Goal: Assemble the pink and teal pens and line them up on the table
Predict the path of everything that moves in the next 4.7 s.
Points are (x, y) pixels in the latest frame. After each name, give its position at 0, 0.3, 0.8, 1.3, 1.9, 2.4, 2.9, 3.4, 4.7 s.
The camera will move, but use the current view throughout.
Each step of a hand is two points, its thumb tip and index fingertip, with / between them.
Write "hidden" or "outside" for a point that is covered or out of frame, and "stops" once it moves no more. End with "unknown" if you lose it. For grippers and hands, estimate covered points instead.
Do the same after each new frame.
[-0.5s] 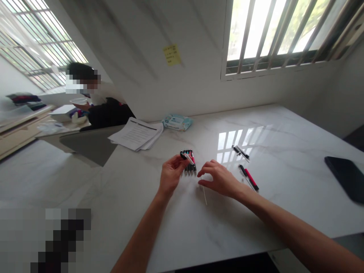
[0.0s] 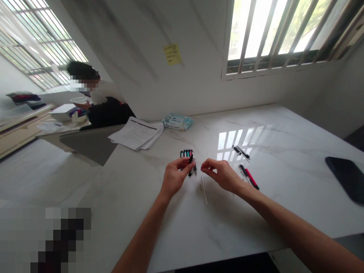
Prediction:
white pen barrel with black clip: (191, 171) (193, 175) (192, 174) (192, 173) (190, 171) (191, 172) (196, 173) (199, 176) (193, 178)
black pen grip section: (191, 159) (196, 164) (198, 167) (196, 164) (193, 161) (193, 163) (198, 167) (201, 168) (195, 164)
thin white ink refill: (204, 190) (204, 190) (204, 190) (204, 190) (203, 193) (214, 167) (218, 151) (212, 158) (202, 159)
left hand: (196, 164)/(194, 160) (199, 170)/(198, 165) (202, 172)/(202, 168) (200, 170)/(199, 165) (197, 167)/(195, 163) (198, 168)/(196, 163) (203, 172)/(201, 167) (206, 173)/(204, 170) (200, 171)/(199, 167)
right hand: (202, 170)/(201, 171) (203, 168)/(200, 169) (204, 167)/(202, 162) (205, 167)/(202, 165) (205, 194)/(204, 198) (212, 159)/(206, 162) (210, 157)/(204, 161) (204, 169)/(201, 170) (213, 154)/(211, 153)

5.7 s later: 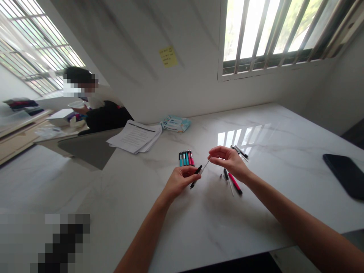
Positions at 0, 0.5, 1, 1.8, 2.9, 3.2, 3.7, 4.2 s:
white pen barrel with black clip: (194, 182) (196, 183) (185, 170) (186, 170) (191, 171) stops
black pen grip section: (198, 169) (201, 171) (215, 150) (211, 159) (206, 166) (204, 166) (205, 167) (207, 166)
thin white ink refill: (205, 165) (207, 167) (199, 161) (199, 164) hidden hidden hidden hidden
left hand: (203, 177)/(202, 173) (205, 178)/(205, 176) (193, 168)/(193, 166) (193, 168)/(194, 165) (197, 170)/(199, 168) stops
right hand: (210, 160)/(209, 154) (203, 173)/(204, 170) (215, 152)/(212, 150) (213, 162)/(207, 159) (209, 163)/(212, 171) (207, 166)/(210, 169) (207, 167)/(209, 168) (206, 169)/(208, 168)

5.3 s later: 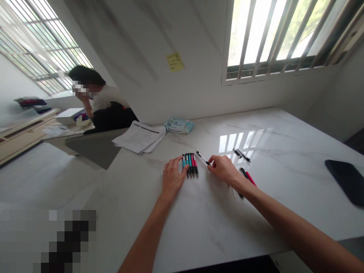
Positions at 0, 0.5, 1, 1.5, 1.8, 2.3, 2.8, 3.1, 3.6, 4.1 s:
black pen grip section: (208, 163) (200, 168) (205, 168) hidden hidden hidden hidden hidden hidden hidden
black pen grip section: (228, 175) (228, 175) (228, 175) (228, 175) (228, 175) (228, 174) (222, 164) (213, 165) stops
left hand: (186, 165)/(184, 157) (187, 166)/(185, 159) (189, 165)/(186, 157) (204, 169)/(209, 165) (201, 167)/(205, 161) (206, 170)/(209, 167) (219, 166)/(215, 157) (216, 165)/(211, 161) (210, 164)/(206, 160) (212, 166)/(209, 160)
right hand: (209, 166)/(208, 165) (199, 170)/(198, 163) (230, 161)/(223, 152) (233, 177)/(221, 167) (233, 177)/(221, 167) (231, 182)/(220, 170) (224, 171)/(214, 158) (223, 169)/(218, 163) (226, 185)/(225, 185) (229, 179)/(226, 181)

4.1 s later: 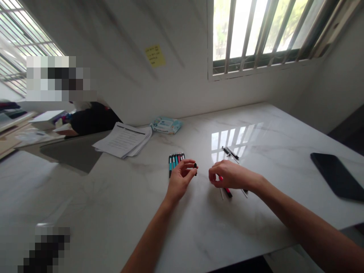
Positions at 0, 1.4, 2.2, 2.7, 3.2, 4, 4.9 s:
small silver pen tip: (212, 180) (202, 168) (204, 170) (204, 170) (198, 173) hidden hidden
pink pen barrel with black clip: (227, 190) (227, 190) (227, 190) (227, 190) (227, 190) (200, 176) (199, 179)
left hand: (198, 169)/(195, 163) (201, 172)/(201, 170) (203, 173)/(202, 170) (199, 170)/(195, 167) (195, 165)/(192, 162) (202, 171)/(200, 167) (206, 176)/(205, 170)
right hand: (216, 182)/(214, 184) (204, 171)/(202, 168) (206, 173)/(205, 172) (208, 181)/(208, 176) (232, 201)/(208, 172) (209, 186)/(197, 161) (209, 166)/(205, 163)

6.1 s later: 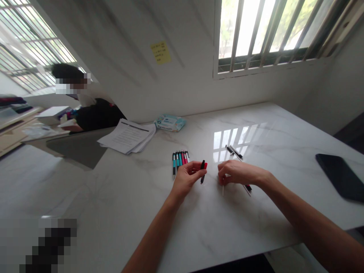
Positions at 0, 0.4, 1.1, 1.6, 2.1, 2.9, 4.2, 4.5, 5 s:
black pen grip section: (202, 165) (203, 165) (206, 167) (206, 168) (205, 167) (203, 165) (207, 168) (217, 151) (222, 145)
small silver pen tip: hidden hidden hidden hidden hidden hidden hidden (212, 157) (217, 142)
pink pen barrel with black clip: (204, 174) (204, 174) (205, 173) (207, 175) (206, 172) (203, 171) (205, 177) (207, 173) (196, 168)
thin white ink refill: (223, 187) (222, 187) (224, 152) (217, 152) (211, 160) (211, 156) (215, 160) (213, 161) (209, 158)
left hand: (209, 171)/(206, 166) (209, 171)/(206, 166) (210, 173)/(209, 168) (212, 173)/(211, 170) (211, 171)/(209, 167) (208, 170)/(206, 166) (211, 173)/(211, 169) (210, 173)/(208, 168) (201, 167)/(201, 165)
right hand: (224, 181)/(223, 186) (223, 183)/(222, 186) (223, 151)/(217, 146) (215, 155)/(214, 159) (212, 170)/(209, 167) (216, 161)/(211, 161) (210, 171)/(208, 166) (221, 151)/(218, 148) (225, 147)/(217, 144)

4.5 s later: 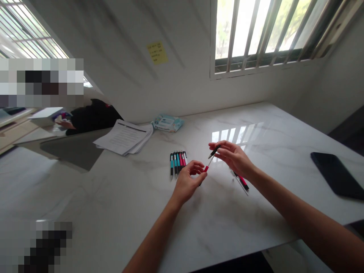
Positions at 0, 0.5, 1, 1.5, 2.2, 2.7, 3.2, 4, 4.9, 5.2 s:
black pen grip section: (214, 151) (220, 145) (218, 150) (217, 151) (209, 162) (209, 163) (210, 165) (210, 164) (207, 168) (209, 158)
small silver pen tip: (209, 157) (214, 143) hidden hidden hidden hidden hidden (217, 161) hidden hidden
pink pen barrel with black clip: (204, 174) (194, 168) (194, 168) (194, 168) (197, 170) (197, 170) (198, 170) (198, 169) (197, 171) (200, 163)
left hand: (208, 173)/(205, 169) (199, 168)/(198, 166) (198, 168)/(198, 166) (198, 168)/(198, 167) (201, 170)/(203, 166) (201, 169)/(205, 166) (203, 170)/(207, 168) (202, 169)/(206, 167) (203, 170)/(204, 164) (202, 168)/(204, 161)
right hand: (218, 151)/(216, 148) (222, 147)/(214, 144) (221, 150)/(218, 148) (219, 150)/(217, 150) (213, 164)/(210, 160) (213, 164)/(210, 161) (212, 162)/(216, 168) (212, 168)/(211, 164) (208, 168)/(211, 170) (212, 157)/(211, 157)

